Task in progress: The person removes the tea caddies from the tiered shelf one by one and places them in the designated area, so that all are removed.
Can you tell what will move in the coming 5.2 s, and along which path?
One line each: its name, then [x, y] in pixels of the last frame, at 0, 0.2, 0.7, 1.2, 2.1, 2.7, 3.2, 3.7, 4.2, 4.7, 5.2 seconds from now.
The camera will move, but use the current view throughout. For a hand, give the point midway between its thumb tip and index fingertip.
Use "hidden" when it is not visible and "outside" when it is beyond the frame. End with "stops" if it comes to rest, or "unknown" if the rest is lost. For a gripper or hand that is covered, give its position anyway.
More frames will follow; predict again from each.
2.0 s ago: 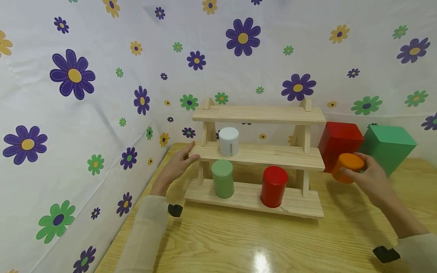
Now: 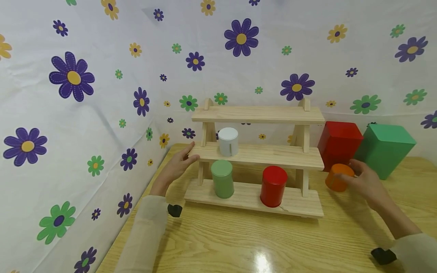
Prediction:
right hand: [341, 165] [341, 162] [348, 150] [357, 139] [325, 137] [286, 133] [261, 130] [246, 131] [235, 134] [230, 137] [228, 138]

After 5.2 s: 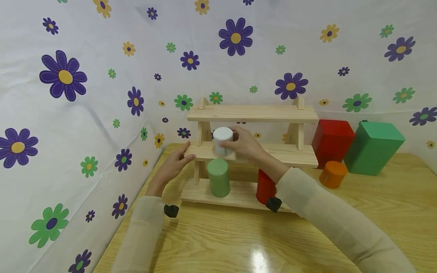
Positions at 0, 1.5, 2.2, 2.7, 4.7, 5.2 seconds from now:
white round tea caddy: [223, 141] [268, 140] [293, 141] [311, 140] [401, 151] [403, 151]
right hand: [223, 137] [268, 134] [292, 134] [310, 135] [395, 141] [398, 141]

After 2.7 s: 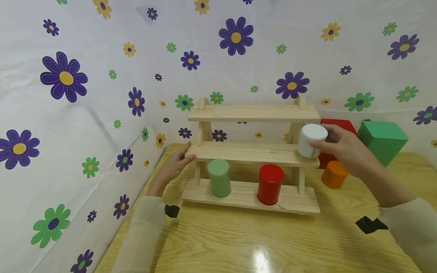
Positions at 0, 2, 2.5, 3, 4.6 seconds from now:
white round tea caddy: [312, 140] [405, 151] [406, 150] [397, 159] [380, 180]
right hand: [311, 135] [398, 141] [401, 141] [389, 151] [372, 171]

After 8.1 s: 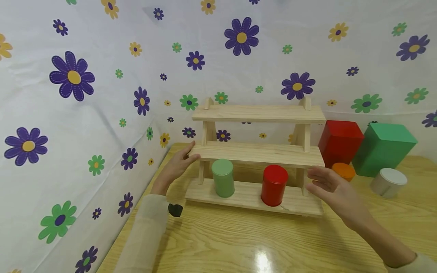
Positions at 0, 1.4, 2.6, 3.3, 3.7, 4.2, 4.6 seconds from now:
red round tea caddy: [274, 186] [274, 186] [313, 188] [351, 188] [371, 189] [370, 188] [365, 190]
right hand: [307, 175] [270, 177] [311, 176] [347, 177] [369, 179] [367, 178] [360, 180]

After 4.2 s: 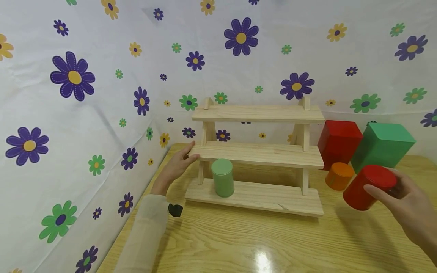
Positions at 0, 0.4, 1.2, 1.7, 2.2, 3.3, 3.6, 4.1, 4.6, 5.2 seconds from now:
red round tea caddy: [369, 187] [365, 189] [358, 196] stops
right hand: [366, 178] [359, 179] [354, 184] [353, 185] [353, 187] [367, 176] [366, 177] [363, 176] [345, 177] [313, 178]

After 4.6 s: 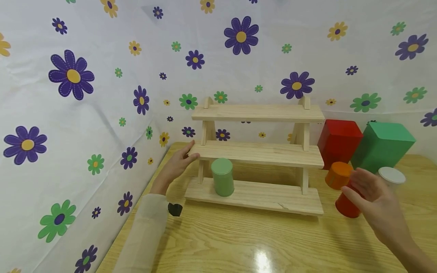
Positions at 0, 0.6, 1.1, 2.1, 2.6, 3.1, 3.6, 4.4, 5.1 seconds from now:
light green round tea caddy: [223, 177] [223, 177] [223, 177] [223, 177] [223, 177] [223, 177] [223, 177] [234, 179] [260, 180]
right hand: [345, 176] [313, 178] [285, 176] [248, 175] [235, 173] [224, 171] [221, 170] [231, 171] [257, 173]

